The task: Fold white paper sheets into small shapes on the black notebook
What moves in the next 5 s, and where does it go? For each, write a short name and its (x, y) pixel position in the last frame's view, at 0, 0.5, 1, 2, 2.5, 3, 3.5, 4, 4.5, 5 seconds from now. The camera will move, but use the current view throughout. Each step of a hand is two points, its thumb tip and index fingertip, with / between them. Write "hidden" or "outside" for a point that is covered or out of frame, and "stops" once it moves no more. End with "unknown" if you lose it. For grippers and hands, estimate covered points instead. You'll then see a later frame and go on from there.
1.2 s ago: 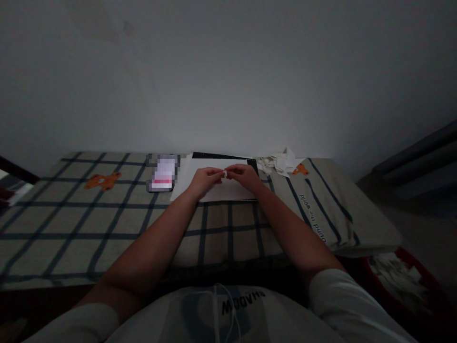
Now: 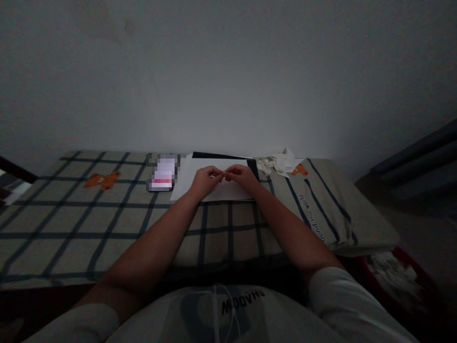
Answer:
small folded white paper piece: (224, 173) (241, 162) hidden hidden hidden hidden hidden hidden hidden hidden
white paper sheet: (218, 187) (218, 187) (218, 187) (218, 186) (219, 188) (212, 204) (221, 209) (222, 190) stops
left hand: (226, 175)/(223, 176) (226, 177)/(228, 176) (230, 183)/(232, 182) (211, 191)/(213, 191) (205, 189)/(203, 182) (192, 186)/(189, 187) (193, 168)/(189, 171) (215, 166)/(214, 158) (212, 169)/(208, 159) (213, 172)/(212, 166)
right hand: (225, 175)/(226, 174) (242, 160)/(241, 162) (264, 165)/(264, 167) (248, 193)/(246, 193) (243, 197)/(240, 196) (238, 182)/(235, 180) (233, 165)/(231, 162) (238, 161)/(237, 162) (237, 170)/(235, 168) (237, 170)/(235, 171)

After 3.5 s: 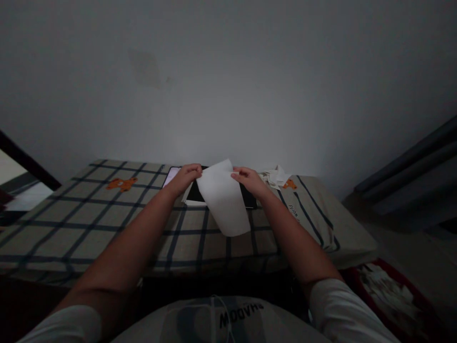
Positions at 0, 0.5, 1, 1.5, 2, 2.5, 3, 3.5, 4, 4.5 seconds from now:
white paper sheet: (224, 196) (224, 190) (223, 189) (223, 190) (223, 190) (224, 191) (225, 190) (226, 191) (228, 188) (228, 187)
left hand: (201, 175)/(197, 177) (217, 176)/(217, 170) (215, 179)/(212, 172) (216, 181)/(214, 178) (216, 181)/(214, 178) (211, 176)/(210, 179) (208, 175)/(208, 177) (207, 174)/(208, 174) (212, 177)/(211, 179) (213, 179)/(210, 181)
right hand: (233, 175)/(231, 173) (236, 173)/(236, 174) (236, 181)/(234, 180) (236, 181)/(234, 183) (236, 182)/(234, 182) (236, 182)/(234, 183) (237, 181)/(235, 182) (237, 181)/(235, 182) stops

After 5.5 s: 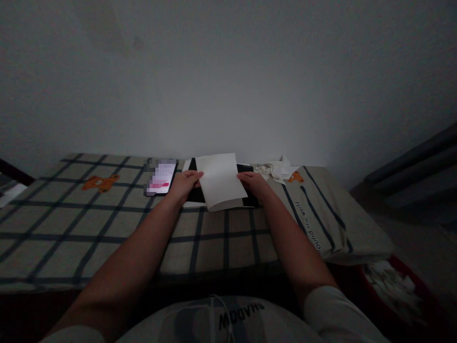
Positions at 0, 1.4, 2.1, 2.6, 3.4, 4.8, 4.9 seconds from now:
white paper sheet: (221, 181) (221, 177) (218, 171) (217, 171) (221, 168) (227, 160) (227, 159)

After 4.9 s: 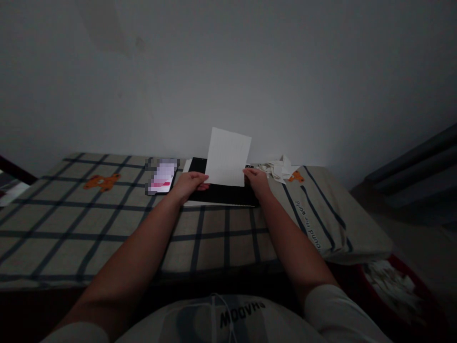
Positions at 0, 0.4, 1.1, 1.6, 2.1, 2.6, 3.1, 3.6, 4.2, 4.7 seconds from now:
white paper sheet: (228, 158) (227, 161) (217, 174) (219, 178) (221, 178) (219, 184) (222, 193) (222, 196) stops
left hand: (208, 178)/(207, 179) (209, 180)/(207, 182) (207, 174)/(208, 175) (209, 177)/(208, 180) (206, 174)/(207, 175) (207, 174)/(207, 177) (206, 173)/(205, 174) (202, 170)/(204, 173) (200, 169)/(202, 172) (204, 171)/(202, 172)
right hand: (244, 170)/(242, 171) (244, 171)/(241, 171) (238, 178)/(236, 178) (236, 177)/(235, 178) (237, 178)/(237, 179) (236, 180)/(235, 180) (235, 180)/(237, 181) (235, 182)/(236, 183) (234, 183)/(236, 184) (235, 178)/(236, 179)

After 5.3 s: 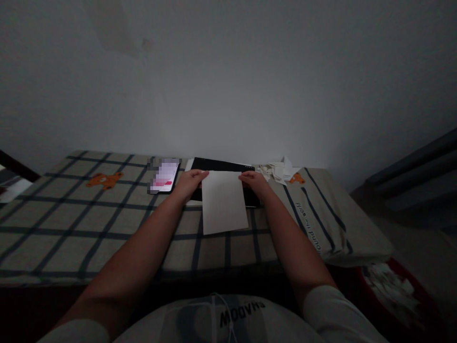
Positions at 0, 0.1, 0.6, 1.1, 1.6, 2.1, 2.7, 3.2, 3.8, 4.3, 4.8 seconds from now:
white paper sheet: (224, 201) (227, 200) (226, 200) (227, 193) (226, 189) (226, 184) stops
left hand: (209, 173)/(209, 176) (208, 172)/(211, 174) (206, 172)/(208, 173) (213, 179)/(213, 176) (221, 187)/(221, 177) (224, 180)/(217, 167) (222, 199)/(226, 186) (222, 181)/(215, 167) (219, 204)/(220, 189) (221, 205)/(219, 197) (220, 178)/(212, 170)
right hand: (239, 178)/(239, 178) (241, 177)/(240, 177) (240, 177)/(241, 177) (244, 173)/(244, 174) (227, 193)/(226, 181) (227, 190)/(227, 179) unknown

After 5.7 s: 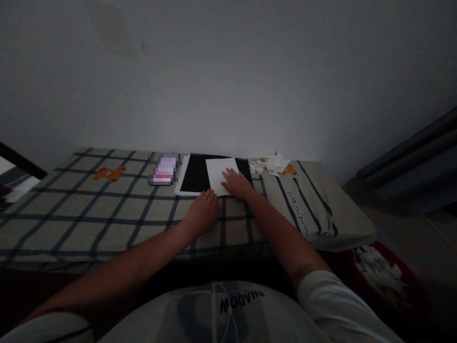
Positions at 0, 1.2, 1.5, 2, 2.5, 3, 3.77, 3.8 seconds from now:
white paper sheet: (221, 175) (221, 175) (221, 175) (221, 175) (225, 175) (231, 155) (223, 179) (223, 179)
left hand: (221, 207)/(217, 196) (218, 171)/(209, 161) (219, 177)/(212, 167) (219, 194)/(214, 182) (223, 197)/(215, 180) (223, 197)/(222, 180) (210, 198)/(215, 191) (210, 198)/(215, 191)

